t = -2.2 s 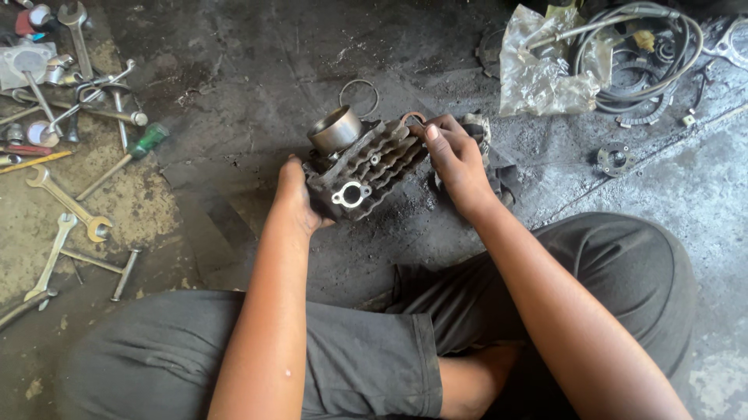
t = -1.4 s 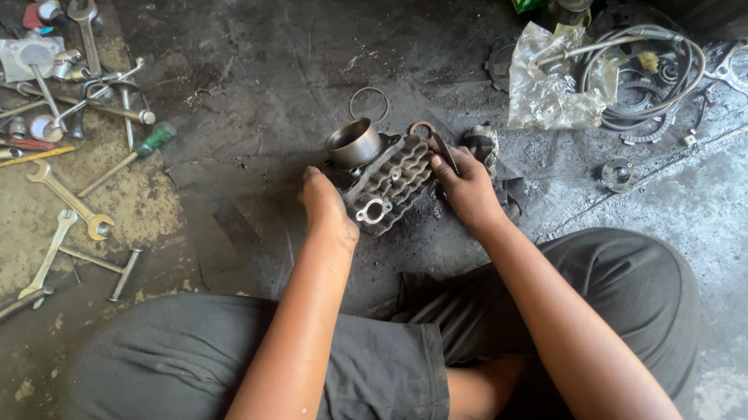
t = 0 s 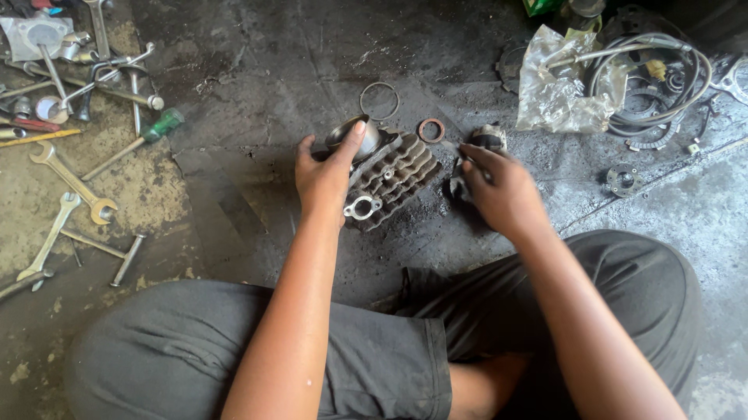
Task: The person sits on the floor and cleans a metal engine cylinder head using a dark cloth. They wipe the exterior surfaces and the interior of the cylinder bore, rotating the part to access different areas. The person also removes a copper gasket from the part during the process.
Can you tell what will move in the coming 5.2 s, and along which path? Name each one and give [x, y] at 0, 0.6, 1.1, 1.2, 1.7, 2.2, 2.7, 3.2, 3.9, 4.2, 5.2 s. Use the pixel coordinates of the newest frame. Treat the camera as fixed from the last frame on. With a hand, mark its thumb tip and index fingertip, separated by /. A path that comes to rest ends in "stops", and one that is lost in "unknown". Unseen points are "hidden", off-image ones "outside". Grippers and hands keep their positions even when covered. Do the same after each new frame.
finned metal engine cylinder: [383, 175] [383, 175] [385, 175] [385, 176] [387, 171] [386, 176] [387, 175] [387, 176] [388, 170] [393, 166] [402, 173]
thin flat metal scraper blade: [476, 167] [453, 205] [493, 173] [501, 166] [437, 201] [452, 188] [454, 184] [423, 196] [384, 244] [391, 229] [388, 235]
left hand: [361, 130]/[313, 137] [361, 129]/[313, 138] [364, 129]/[315, 136] [364, 129]/[316, 137] [364, 127]/[320, 138] [367, 130]/[320, 136] [367, 131]/[319, 137] [369, 130]/[315, 133] [361, 124]/[329, 138] [363, 121]/[331, 134] [399, 138]/[347, 130]
right hand: [460, 165]/[461, 145] [441, 205]/[444, 197] [467, 180]/[467, 172] [484, 176]/[483, 164] [426, 201]/[430, 193] [446, 193]/[447, 181] [450, 198]/[442, 184] [438, 216]/[432, 200] [413, 261]/[393, 238] [408, 252]/[399, 236] [411, 246]/[414, 245]

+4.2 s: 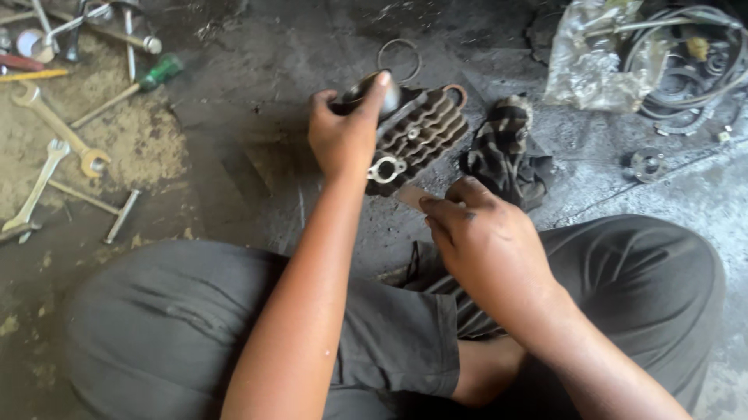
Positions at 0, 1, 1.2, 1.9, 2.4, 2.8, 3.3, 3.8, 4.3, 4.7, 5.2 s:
finned metal engine cylinder: [409, 133] [420, 141] [419, 140] [414, 118] [410, 137] [403, 152] [405, 145] stops
thin flat metal scraper blade: [413, 196] [404, 205] [402, 206] [445, 150] [472, 114] [468, 138] [427, 180] [410, 185] [425, 173] [458, 158] [455, 158]
left hand: [383, 80]/[344, 95] [421, 102]/[363, 91] [419, 97]/[362, 88] [397, 62]/[364, 85] [406, 94]/[372, 94] [404, 108]/[376, 104] [407, 103]/[375, 97] [405, 104]/[372, 99] [405, 102]/[368, 98] [406, 104]/[372, 104] [406, 105]/[374, 105]
right hand: [430, 221]/[421, 205] [427, 218]/[429, 217] [428, 224]/[421, 218] [520, 177]/[524, 158] [471, 123]/[459, 140] [459, 146]/[464, 159] [450, 201]/[438, 181] [446, 194]/[441, 181] [437, 185]/[430, 168] [462, 177]/[459, 168] [466, 175]/[464, 166]

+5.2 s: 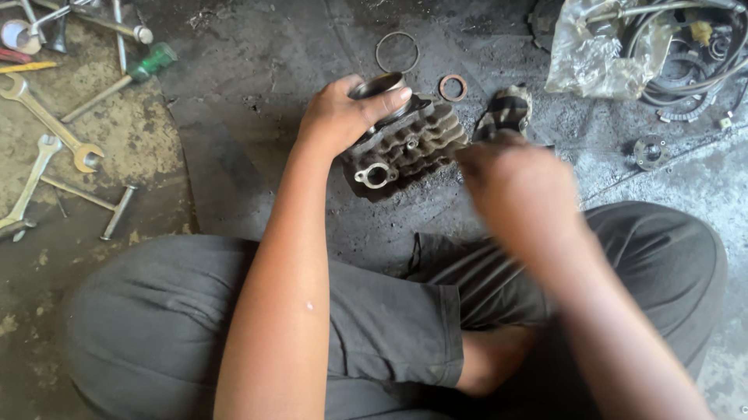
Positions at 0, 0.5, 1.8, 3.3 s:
right hand: [468, 170]/[465, 161] [478, 177]/[470, 162] [468, 173]/[470, 160] [487, 167]/[482, 158]

